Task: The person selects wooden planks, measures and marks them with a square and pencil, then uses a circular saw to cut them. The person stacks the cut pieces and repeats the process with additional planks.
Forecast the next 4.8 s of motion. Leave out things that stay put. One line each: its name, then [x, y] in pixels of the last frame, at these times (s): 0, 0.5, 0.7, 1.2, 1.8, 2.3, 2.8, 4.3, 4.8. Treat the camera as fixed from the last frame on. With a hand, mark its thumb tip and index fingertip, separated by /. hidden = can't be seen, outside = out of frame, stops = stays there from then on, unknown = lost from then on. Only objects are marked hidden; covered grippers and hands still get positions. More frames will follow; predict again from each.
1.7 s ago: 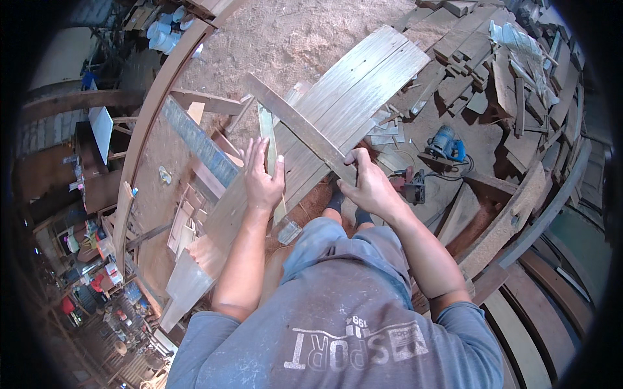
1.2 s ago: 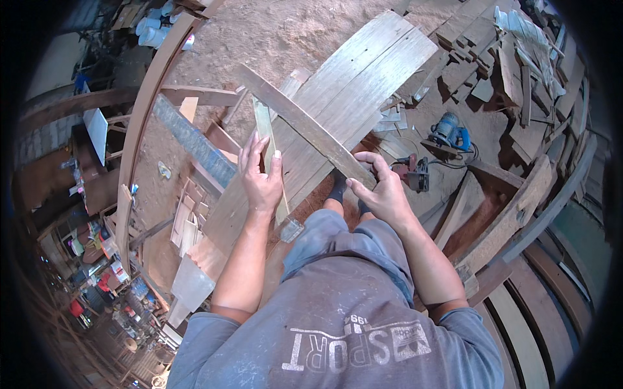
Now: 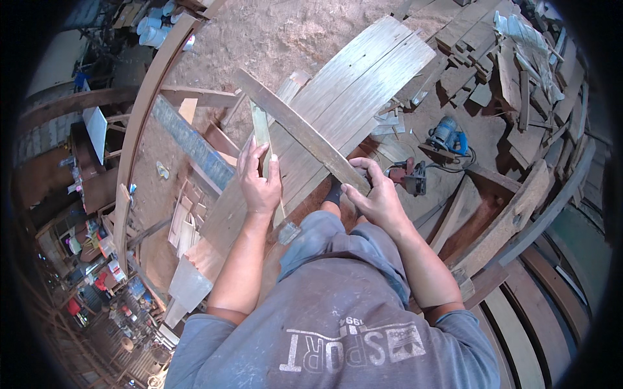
triangular wooden square: [302, 130] [284, 150] [265, 160] [242, 166] [304, 131] [309, 126] [298, 117] [292, 113] [289, 111]
red circular saw: [409, 176] [409, 176] [409, 176] [413, 181] [430, 198] [429, 180] [396, 165] [362, 138] [349, 135]
left hand: [274, 158]/[266, 147] [256, 164]/[249, 153] [240, 170]/[234, 158] [234, 170]/[226, 154] [273, 152]/[263, 138] [281, 150]/[270, 132] [284, 148]/[275, 131] stops
right hand: [346, 187]/[354, 163] [380, 185]/[385, 186] [387, 169]/[391, 171] [407, 165]/[410, 164] [433, 198]/[437, 192] [433, 211]/[443, 196] [396, 194]/[404, 179] [357, 165]/[365, 152] [341, 150]/[350, 136]

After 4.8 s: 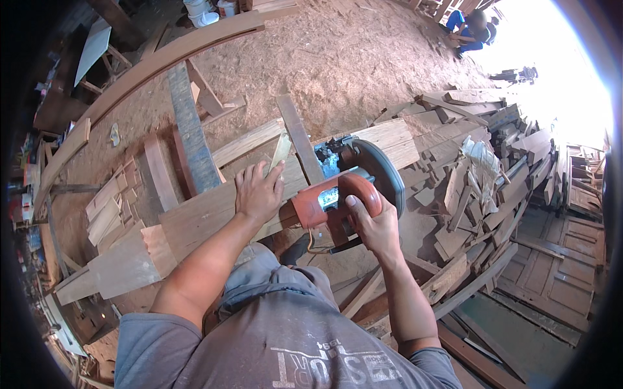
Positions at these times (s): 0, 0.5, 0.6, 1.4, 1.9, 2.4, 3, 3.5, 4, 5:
triangular wooden square: [303, 151] [306, 147] [308, 147] [295, 126] [282, 169] [201, 179] [191, 193] [269, 161] [415, 229] [372, 234]
red circular saw: [346, 191] [339, 182] [337, 179] [333, 152] [387, 246] [335, 262] [341, 248] stops
left hand: [280, 180]/[281, 163] [280, 181]/[280, 163] [276, 184]/[281, 163] [275, 182]/[268, 151] [273, 175]/[265, 150] [247, 176]/[240, 152] [249, 182]/[240, 156] [269, 174]/[257, 150] [278, 170]/[265, 146] [277, 176]/[266, 157]
right hand: [349, 198]/[351, 192] [344, 183]/[346, 175] [343, 179]/[345, 171] [334, 150]/[336, 144] [403, 251]/[393, 249] [340, 253]/[342, 256] [321, 230]/[323, 236] [327, 218]/[322, 222] [419, 282]/[406, 281] [425, 267]/[433, 263]

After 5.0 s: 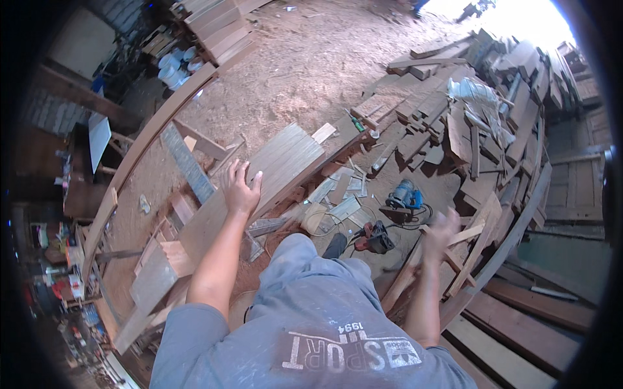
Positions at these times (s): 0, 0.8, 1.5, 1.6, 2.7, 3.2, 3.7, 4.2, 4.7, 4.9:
wide wooden plank: [261, 182] [252, 201] [267, 207] [267, 206] [278, 211] [306, 209] [308, 179] [306, 84] [277, 146] [256, 170]
left hand: [259, 174]/[247, 163] [264, 174]/[250, 163] [222, 242]/[203, 243] [222, 244]/[204, 247] [214, 266]/[222, 270] [239, 261]/[239, 263] [228, 214]/[231, 214] [239, 202]/[216, 197] [245, 210]/[221, 204] [243, 212]/[220, 203]
right hand: [440, 216]/[450, 209] [309, 137]/[319, 151] [317, 146]/[327, 145] [317, 147]/[329, 146] [330, 152]/[336, 161] [371, 151]/[368, 159] [399, 127]/[395, 134] [347, 56]/[359, 62] [280, 118]/[301, 115] [257, 142]/[276, 139]

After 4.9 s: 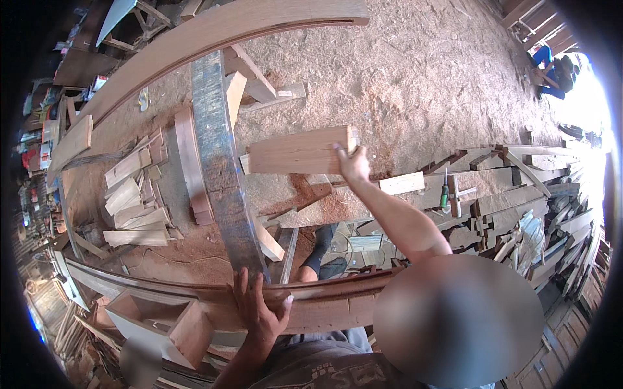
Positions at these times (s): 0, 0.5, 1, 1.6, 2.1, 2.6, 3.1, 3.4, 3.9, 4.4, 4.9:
wide wooden plank: [302, 152] [286, 153] [296, 146] stops
left hand: [287, 296]/[259, 273] [288, 303]/[258, 279] [293, 298]/[263, 275] [285, 284]/[260, 267] [302, 356]/[301, 345] [244, 386]/[247, 377] [164, 382]/[163, 379] outside unknown
right hand: [334, 145]/[357, 152] [325, 140]/[345, 140] [392, 166]/[398, 164] [450, 331]/[443, 326] [372, 359]/[376, 351] [327, 363]/[332, 356] [280, 377]/[273, 369] outside/[272, 387] outside/[229, 386] [122, 374]/[119, 361] [91, 354]/[99, 345]

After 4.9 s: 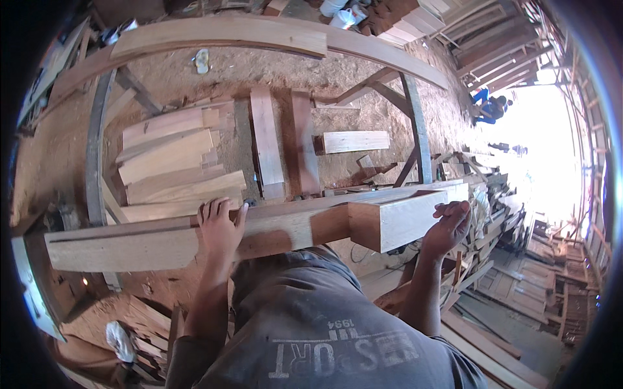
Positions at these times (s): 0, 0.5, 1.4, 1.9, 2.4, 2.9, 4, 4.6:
bundle of long wooden planks: [219, 33] [219, 33] [219, 33] [225, 36] [211, 77] [197, 142] [257, 90] [474, 211]
left hand: [244, 206]/[232, 203] [248, 206]/[234, 203] [239, 210]/[223, 209] [235, 213]/[220, 214] [145, 92]/[159, 99] [149, 111]/[172, 103] [211, 100]/[264, 90] [454, 264]/[443, 224]
right hand: [467, 205]/[448, 210] [424, 151]/[430, 158] [333, 71]/[328, 70] [305, 51]/[303, 56] [277, 120]/[280, 114] [289, 230]/[309, 196] [341, 286]/[352, 267] [389, 305]/[407, 289]

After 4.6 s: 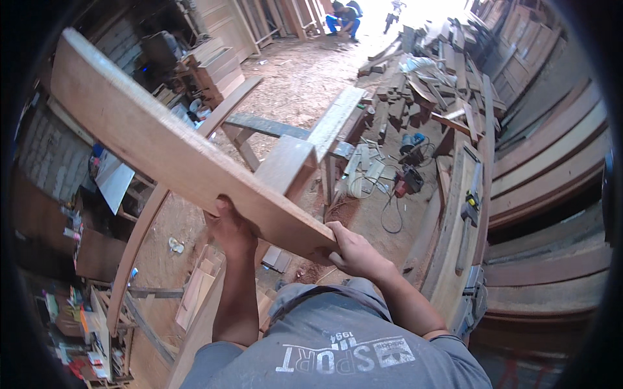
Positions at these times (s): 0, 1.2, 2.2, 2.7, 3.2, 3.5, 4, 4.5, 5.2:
bundle of long wooden planks: [195, 165] [361, 55] [343, 98] [350, 105] [354, 106] [347, 111] [344, 113] [343, 112] [334, 118]
left hand: [217, 199]/[218, 186] [386, 108]/[374, 102] [375, 127]/[364, 134] [366, 126]/[359, 130] [366, 124]/[360, 128] [370, 133]/[364, 138] [366, 149]/[360, 155] [361, 183]/[355, 193] [358, 233]/[362, 244]
right hand: [330, 256]/[327, 228] [386, 95]/[389, 89] [354, 94]/[348, 88] [359, 108]/[349, 102] [361, 115]/[349, 106] [359, 121]/[345, 110] [359, 121]/[344, 111] [364, 110]/[336, 100] [360, 106]/[330, 97]

